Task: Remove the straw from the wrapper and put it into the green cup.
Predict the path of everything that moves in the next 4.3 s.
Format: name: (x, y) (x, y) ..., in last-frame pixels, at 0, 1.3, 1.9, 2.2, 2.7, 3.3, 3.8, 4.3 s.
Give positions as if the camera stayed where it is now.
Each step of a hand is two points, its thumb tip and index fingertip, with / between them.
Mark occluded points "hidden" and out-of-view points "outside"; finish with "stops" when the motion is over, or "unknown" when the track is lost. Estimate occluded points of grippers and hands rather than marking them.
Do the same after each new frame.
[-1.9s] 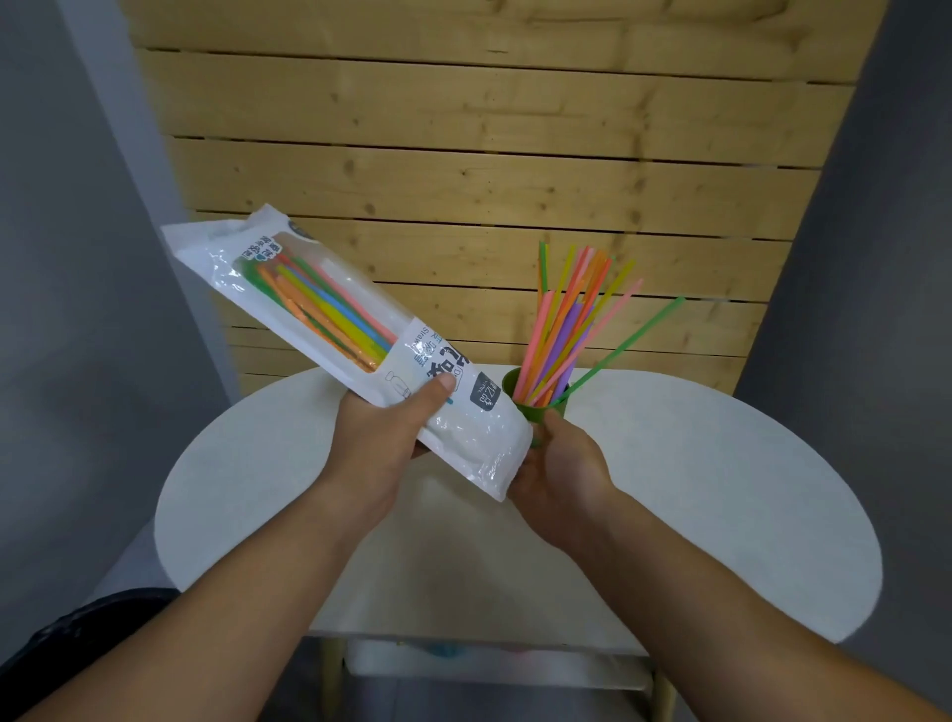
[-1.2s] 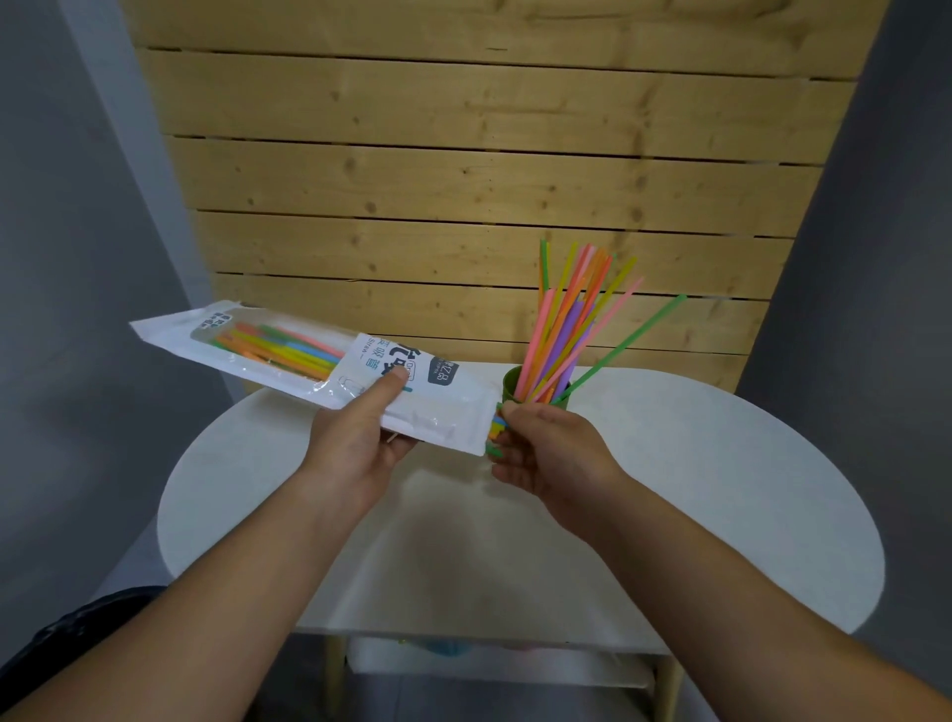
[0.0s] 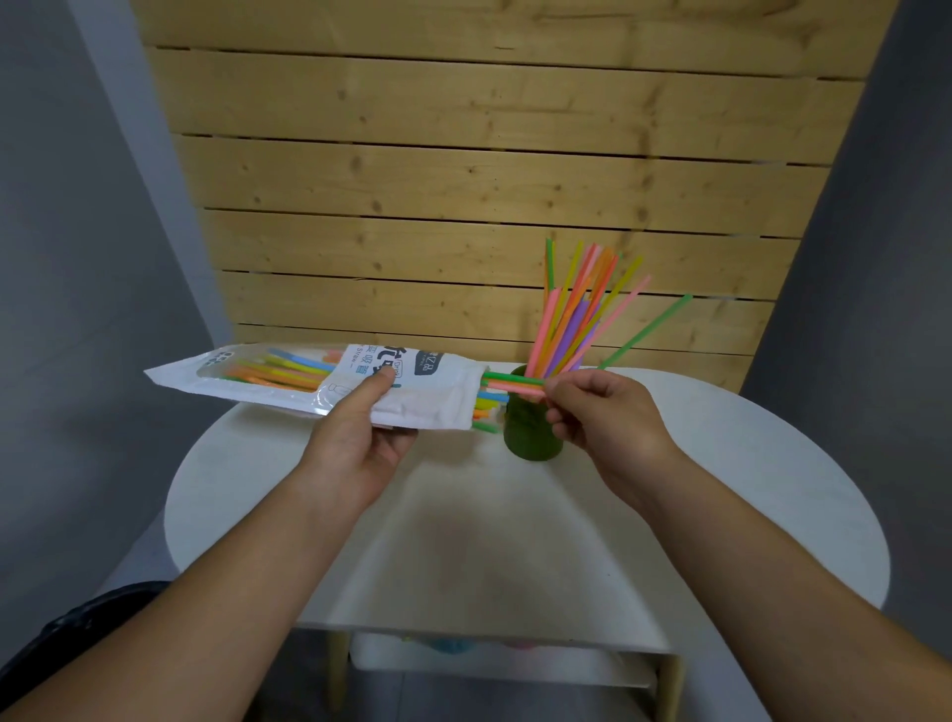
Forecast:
white plastic straw packet: (324, 383) (314, 391) (332, 392) (330, 389) (327, 384) (349, 335) (336, 334) (333, 363)
bunch of green, orange and pink straws: (503, 384) (669, 337) (611, 352) (613, 355) (627, 358) stops
left hand: (407, 372)/(400, 367) (400, 375)/(391, 371) (414, 381)/(410, 377) (414, 379)/(408, 371) (412, 372)/(407, 366) (442, 369)/(428, 343) (434, 364)/(424, 342) (418, 372)/(406, 356)
right hand: (547, 385)/(542, 389) (724, 293)/(705, 317) (612, 330)/(608, 345) (596, 341)/(602, 355) (571, 386)/(567, 434) (540, 394)/(509, 405) (527, 394)/(505, 412) (517, 405)/(508, 411)

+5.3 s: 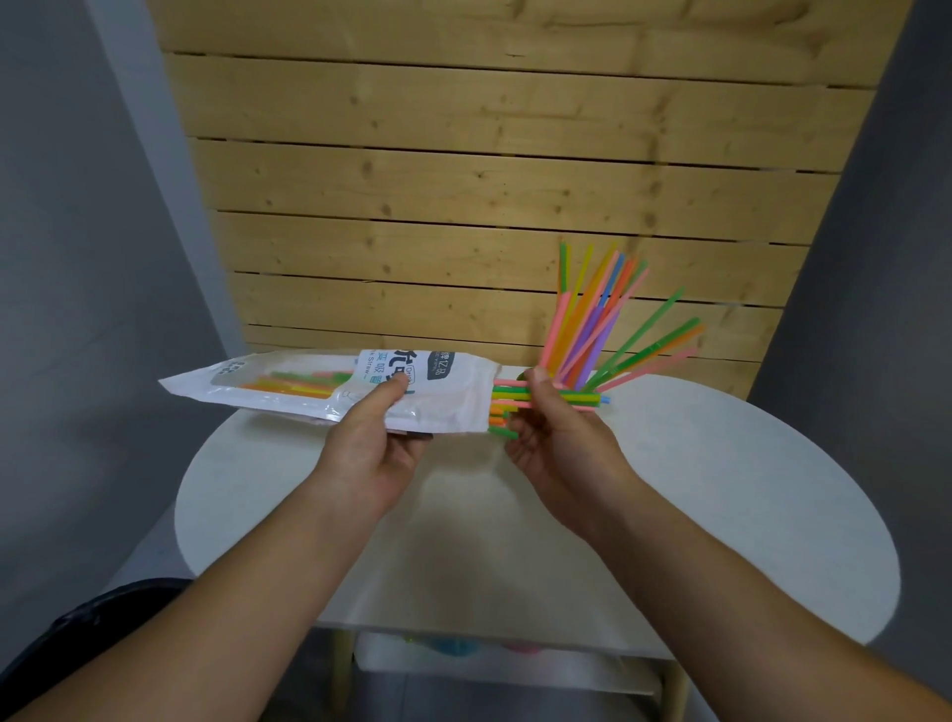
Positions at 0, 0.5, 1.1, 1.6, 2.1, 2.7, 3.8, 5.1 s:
white plastic straw packet: (336, 389) (319, 395) (296, 399) (326, 398) (351, 396) (340, 394) (336, 377) (343, 379)
bunch of pink, green, yellow and blue straws: (513, 396) (534, 368) (615, 374) (698, 384) (670, 378) (611, 348) (619, 344) (619, 344)
left hand: (420, 379)/(411, 372) (402, 379)/(397, 375) (387, 380)/(381, 378) (415, 382)/(409, 380) (432, 384)/(426, 378) (421, 386)/(416, 381) (420, 371)/(413, 361) (423, 380)/(415, 371)
right hand: (527, 370)/(513, 380) (584, 343)/(566, 346) (686, 344)/(667, 342) (761, 345)/(737, 358) (706, 338)/(684, 356) (615, 314)/(613, 320) (577, 382)/(568, 433) (548, 397)/(545, 407)

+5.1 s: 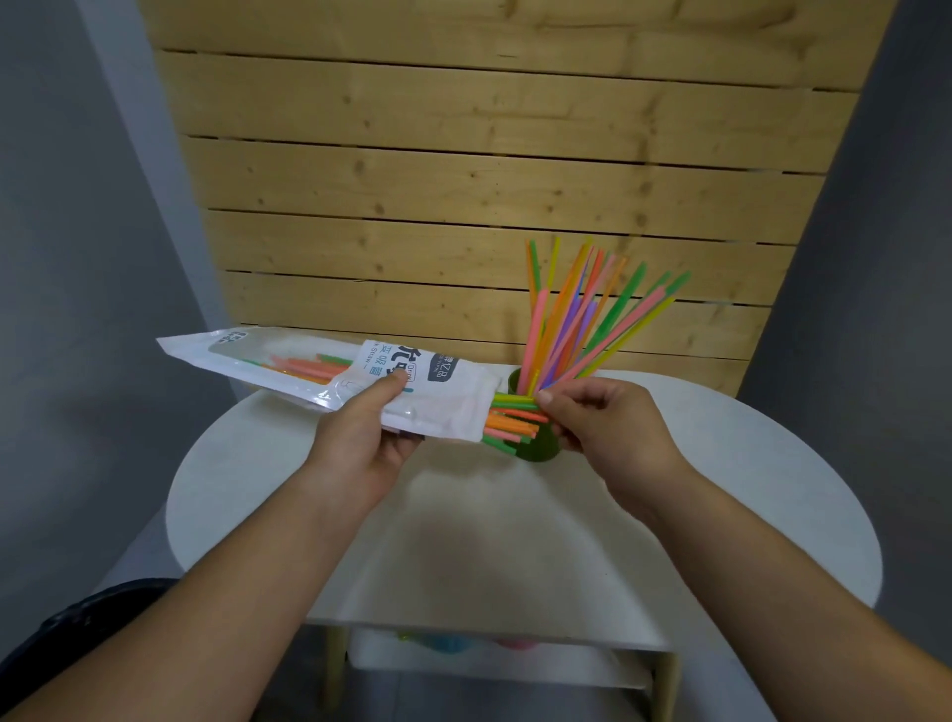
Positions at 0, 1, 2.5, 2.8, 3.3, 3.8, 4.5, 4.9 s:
white plastic straw packet: (336, 377) (323, 379) (313, 393) (314, 392) (316, 391) (322, 390) (322, 388) (314, 380)
bunch of orange, yellow and green straws: (513, 402) (508, 400) (655, 356) (656, 354) (657, 350) (619, 354) (592, 340) (627, 355)
left hand: (416, 378)/(408, 369) (407, 379)/(397, 371) (400, 379)/(390, 375) (400, 380)/(391, 376) (403, 381)/(394, 375) (409, 383)/(400, 379) (406, 384)/(398, 378) (402, 376)/(395, 367)
right hand: (539, 394)/(536, 404) (536, 397)/(537, 391) (741, 323)/(745, 345) (737, 311)/(736, 328) (741, 303)/(743, 318) (651, 310)/(650, 311) (581, 324)/(590, 328) (571, 401)/(596, 404)

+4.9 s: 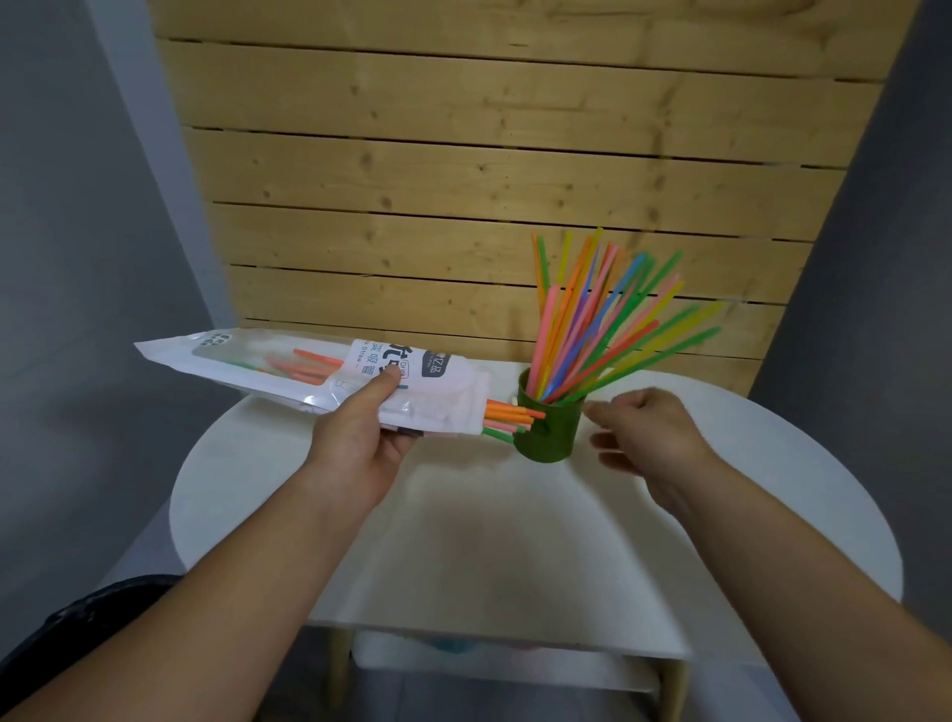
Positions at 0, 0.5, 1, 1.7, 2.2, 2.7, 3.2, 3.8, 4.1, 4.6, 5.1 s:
white plastic straw packet: (320, 377) (337, 368) (339, 375) (344, 385) (346, 393) (317, 395) (328, 391) (330, 391) (327, 389) (323, 379) (329, 372)
bunch of orange and pink straws: (503, 411) (511, 420) (514, 400) (513, 396) (538, 390) (644, 376) (673, 352) (622, 350) (628, 348) (644, 358) (651, 357)
bunch of green, pink and orange straws: hidden hidden (512, 435) (502, 433) (499, 434) (489, 425) (495, 429) (497, 431) (494, 434) (497, 429) (507, 431)
left hand: (410, 373)/(402, 364) (418, 369)/(411, 355) (418, 373)/(411, 365) (418, 381)/(407, 375) (420, 388)/(417, 386) (402, 385)/(398, 384) (410, 385)/(405, 385) (410, 383)/(406, 381) (406, 383)/(402, 377) (408, 375)/(401, 371) (416, 369)/(405, 358)
right hand: (582, 401)/(608, 404) (520, 416)/(517, 416) (550, 407)/(548, 396) (533, 397)/(522, 390) (581, 369)/(556, 376) (715, 353)/(687, 359) (720, 313)/(696, 326) (601, 336)/(596, 348) (619, 331)/(613, 343) (601, 372)/(632, 369) (525, 422)/(521, 426)

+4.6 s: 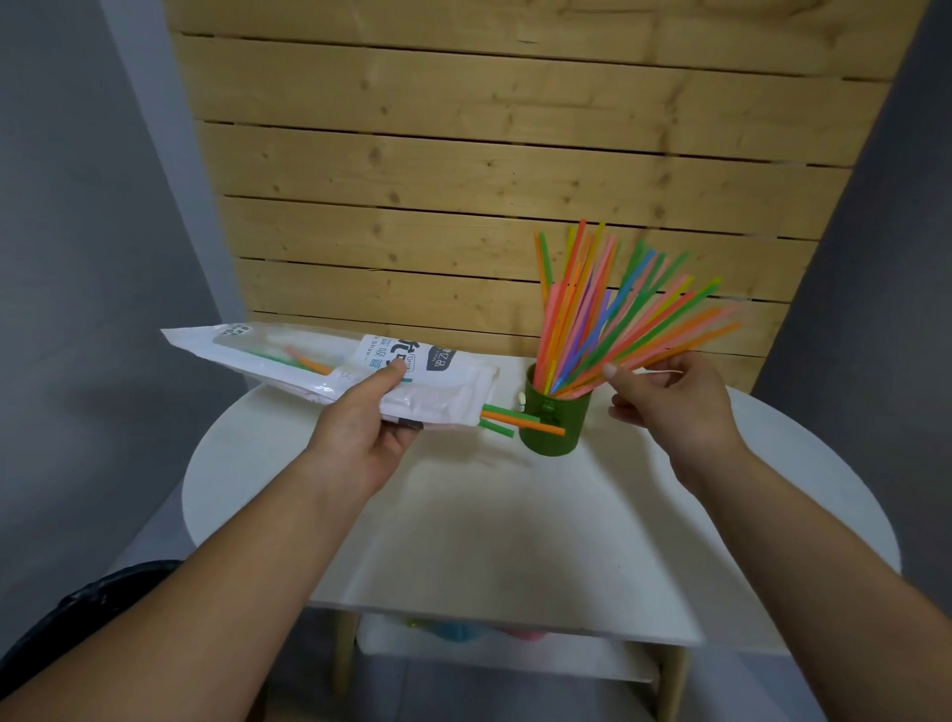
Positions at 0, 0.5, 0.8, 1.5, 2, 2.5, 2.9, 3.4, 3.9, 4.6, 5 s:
white plastic straw packet: (333, 369) (339, 362) (342, 365) (344, 369) (350, 366) (339, 367) (343, 370) (360, 376) (312, 375) (308, 376) (325, 376)
bunch of green, pink and orange straws: (503, 420) (514, 421) (513, 420) (525, 396) (529, 402) (519, 398) (526, 397) (534, 388) (575, 371) (709, 360) (746, 343)
left hand: (416, 366)/(409, 362) (424, 360)/(414, 349) (426, 363)/(416, 350) (425, 363)/(415, 354) (429, 363)/(417, 351) (422, 360)/(412, 352) (427, 363)/(417, 356) (439, 369)/(431, 362) (403, 362)/(393, 358) (400, 362)/(384, 357) (416, 364)/(404, 358)
right hand: (606, 365)/(636, 363) (532, 412)/(527, 416) (520, 421)/(521, 411) (557, 390)/(552, 388) (562, 390)/(566, 391) (566, 369)/(545, 375) (513, 399)/(505, 405) (539, 374)/(527, 379) (619, 357)/(606, 356) (754, 344)/(736, 359) (794, 310)/(769, 336)

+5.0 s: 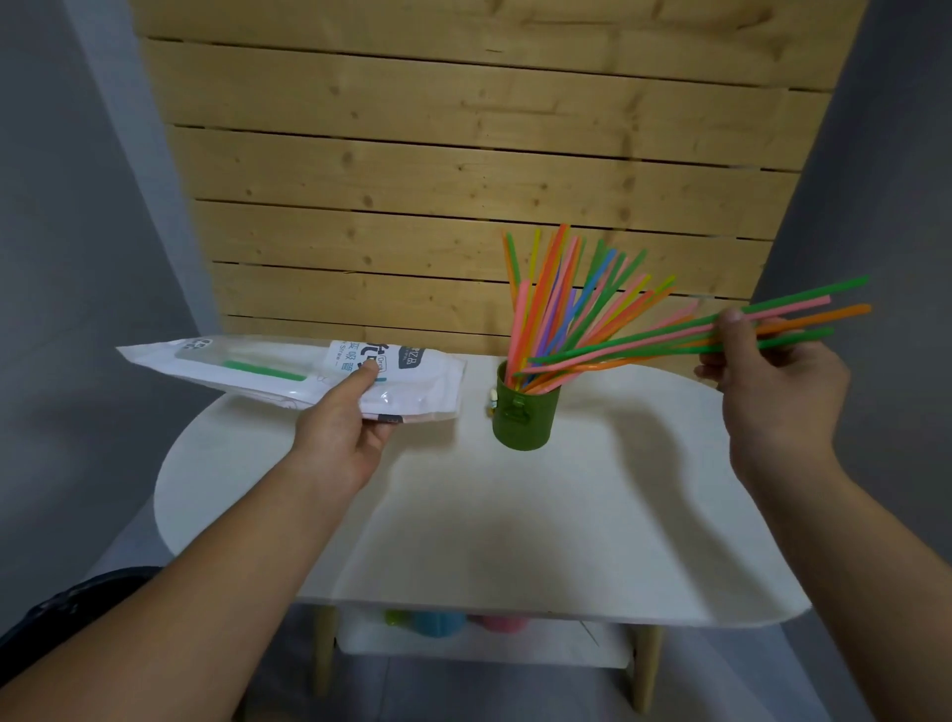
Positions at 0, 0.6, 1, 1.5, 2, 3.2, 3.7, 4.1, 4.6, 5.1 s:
white plastic straw packet: (297, 375) (322, 377) (317, 377) (317, 377) (324, 375) (374, 318) (349, 296) (321, 312) (377, 300) (391, 302)
bunch of green, pink and orange straws: (693, 335) (621, 317) (592, 317) (592, 311) (596, 322) (616, 346) stops
pair of green and pink straws: (283, 374) (305, 374) (300, 374) (296, 373) (304, 366) (386, 337) (358, 337) (351, 297) (371, 330) (479, 486)
left hand: (387, 362)/(376, 357) (406, 373)/(394, 364) (400, 371)/(390, 363) (397, 372)/(388, 364) (404, 371)/(399, 358) (467, 390)/(457, 355) (448, 380)/(437, 338) (414, 358)/(405, 328) (446, 358)/(444, 332) (444, 362)/(438, 332)
right hand: (736, 303)/(715, 328) (638, 287)/(635, 315) (577, 306)/(588, 298) (581, 298)/(576, 303) (563, 336)/(583, 333) (534, 421)/(484, 419) (514, 410)/(476, 418) (485, 428)/(477, 430) (515, 397)/(476, 400) (485, 413)/(452, 430)

